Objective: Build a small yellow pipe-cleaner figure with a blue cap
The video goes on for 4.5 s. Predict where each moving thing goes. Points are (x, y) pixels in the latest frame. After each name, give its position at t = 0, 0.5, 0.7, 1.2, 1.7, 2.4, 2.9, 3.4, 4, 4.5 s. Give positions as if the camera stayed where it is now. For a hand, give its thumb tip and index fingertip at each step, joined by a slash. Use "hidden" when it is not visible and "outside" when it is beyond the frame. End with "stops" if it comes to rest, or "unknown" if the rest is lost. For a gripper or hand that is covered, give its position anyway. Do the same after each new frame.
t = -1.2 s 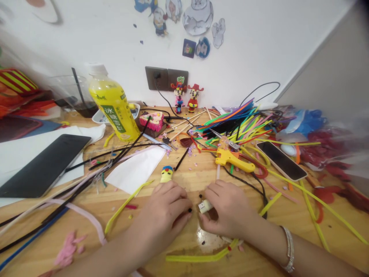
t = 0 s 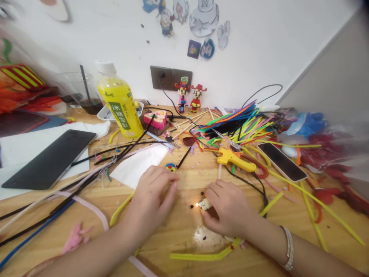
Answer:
cream lighter: (205, 204) (205, 205) (204, 205) (204, 204) (218, 189) (215, 201) (212, 204) (214, 197) (214, 194) (211, 198)
small black bead: (202, 193) (202, 193) (202, 193) (202, 193) (202, 193) (202, 200) (201, 199) (202, 204) stops
left hand: (158, 185)/(162, 185) (158, 185)/(163, 186) (157, 185)/(163, 186) (158, 185)/(163, 186) (169, 204)/(174, 208) (167, 200)/(175, 203) (167, 201)/(175, 204) (168, 201)/(176, 203) (179, 225)/(187, 205) (175, 215)/(182, 199)
right hand: (187, 211)/(190, 205) (185, 212)/(190, 207) (184, 212)/(189, 207) (184, 211)/(190, 206) (195, 195)/(196, 190) (193, 201)/(183, 200) (187, 203)/(182, 203) (190, 207)/(195, 198) (190, 203)/(197, 196) (189, 207)/(194, 198)

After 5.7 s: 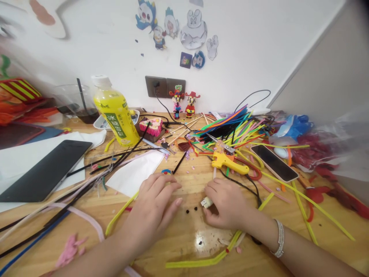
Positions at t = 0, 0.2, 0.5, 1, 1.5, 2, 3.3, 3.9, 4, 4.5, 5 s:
cream lighter: (206, 202) (206, 202) (206, 200) (206, 200) (206, 201) (212, 191) (212, 191) (212, 192) (212, 192) (209, 198) (211, 193)
left hand: (160, 199)/(164, 191) (159, 199)/(164, 192) (160, 199)/(164, 192) (160, 200)/(164, 194) (161, 200)/(164, 195) (169, 212)/(180, 207) (176, 210)/(178, 213) (175, 207)/(179, 212) (174, 206)/(180, 210) stops
right hand: (190, 210)/(190, 203) (189, 209)/(190, 203) (188, 208)/(190, 202) (188, 208)/(191, 202) (188, 210)/(191, 203) (191, 196)/(196, 194) (191, 195)/(196, 192) (190, 198)/(196, 194) (190, 198)/(196, 194) (186, 205)/(191, 199) (187, 202)/(191, 198)

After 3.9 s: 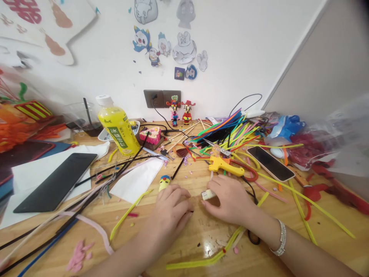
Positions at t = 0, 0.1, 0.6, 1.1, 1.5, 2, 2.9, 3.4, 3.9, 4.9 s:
cream lighter: (208, 195) (208, 194) (206, 200) (207, 196) (206, 197) (206, 199) (204, 203) (203, 208) stops
left hand: (173, 211)/(177, 215) (172, 210)/(177, 213) (170, 208)/(174, 210) (172, 208)/(176, 212) (170, 209)/(175, 213) (170, 217)/(176, 216) (170, 214)/(176, 218) (166, 216)/(171, 219) (169, 217)/(173, 217) (167, 215)/(170, 219)
right hand: (188, 201)/(193, 197) (188, 201)/(193, 197) (184, 209)/(189, 202) (184, 205)/(189, 201) (185, 205)/(190, 201) (185, 207)/(190, 203) (183, 213)/(189, 206) (184, 216)/(187, 210) (183, 217)/(186, 210) (180, 217)/(186, 209)

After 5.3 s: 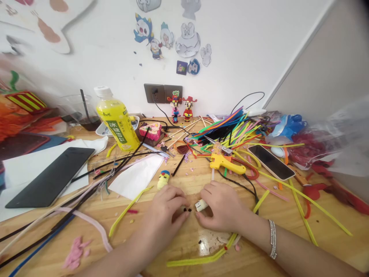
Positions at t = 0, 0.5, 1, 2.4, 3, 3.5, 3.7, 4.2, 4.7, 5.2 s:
cream lighter: (201, 205) (202, 205) (202, 206) (209, 192) (204, 204) (211, 192) (211, 192) (210, 191) (208, 202) (207, 206)
small black bead: (185, 209) (185, 210) (184, 211) (189, 208) (189, 207) (196, 204) (195, 203) (198, 202) hidden hidden
small black bead: (190, 209) (190, 211) (190, 211) (190, 211) (196, 203) hidden hidden hidden hidden (197, 206)
left hand: (168, 212)/(174, 212) (167, 212)/(176, 216) (168, 210)/(172, 217) (168, 210)/(175, 211) (166, 210)/(174, 213) (169, 214)/(182, 209) (170, 213)/(180, 211) (170, 216)/(184, 208) (169, 220)/(183, 212) (168, 216)/(179, 212)
right hand: (180, 214)/(186, 206) (181, 214)/(186, 206) (182, 215)/(186, 207) (187, 200)/(192, 197) (184, 206)/(179, 208) (195, 198)/(187, 196) (195, 198)/(187, 196) (193, 198)/(188, 194) (187, 204)/(181, 207) (186, 207)/(182, 210)

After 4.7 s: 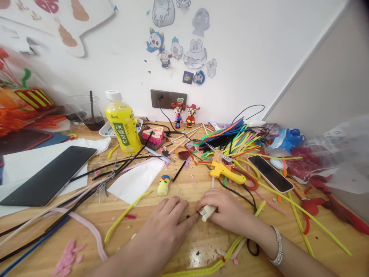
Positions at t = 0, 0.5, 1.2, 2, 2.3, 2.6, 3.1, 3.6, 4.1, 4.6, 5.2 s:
cream lighter: (208, 212) (206, 215) (210, 203) (201, 211) (204, 217) (209, 206) (208, 206) (209, 206) (211, 206) (212, 212) (213, 211)
left hand: (167, 228)/(182, 221) (167, 224)/(177, 221) (167, 218)/(175, 219) (165, 217)/(177, 219) (163, 218)/(175, 220) (164, 219)/(177, 218) (163, 223)/(177, 217) (162, 223)/(178, 218) (170, 229)/(183, 221) stops
right hand: (186, 213)/(180, 215) (184, 216)/(180, 219) (186, 213)/(186, 210) (180, 217)/(175, 215) (180, 217)/(174, 220) (187, 215)/(182, 211) (185, 221)/(188, 210) (188, 218)/(190, 209) (190, 217)/(194, 210) (192, 222)/(196, 215) (193, 221)/(196, 214)

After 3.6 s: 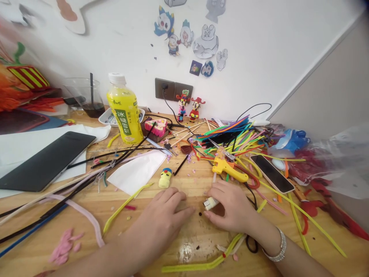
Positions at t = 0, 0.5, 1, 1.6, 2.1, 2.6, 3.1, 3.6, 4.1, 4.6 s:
left hand: (162, 217)/(179, 213) (170, 223)/(183, 216) (170, 225)/(181, 217) (169, 225)/(186, 215) (170, 225)/(183, 210) (168, 226)/(178, 204) (167, 222)/(172, 197) (168, 223)/(172, 197) (154, 198)/(156, 207) (148, 187)/(148, 199)
right hand: (189, 214)/(191, 205) (191, 212)/(195, 206) (193, 217)/(197, 211) (193, 217)/(197, 210) (193, 216)/(195, 208) (189, 216)/(194, 209) stops

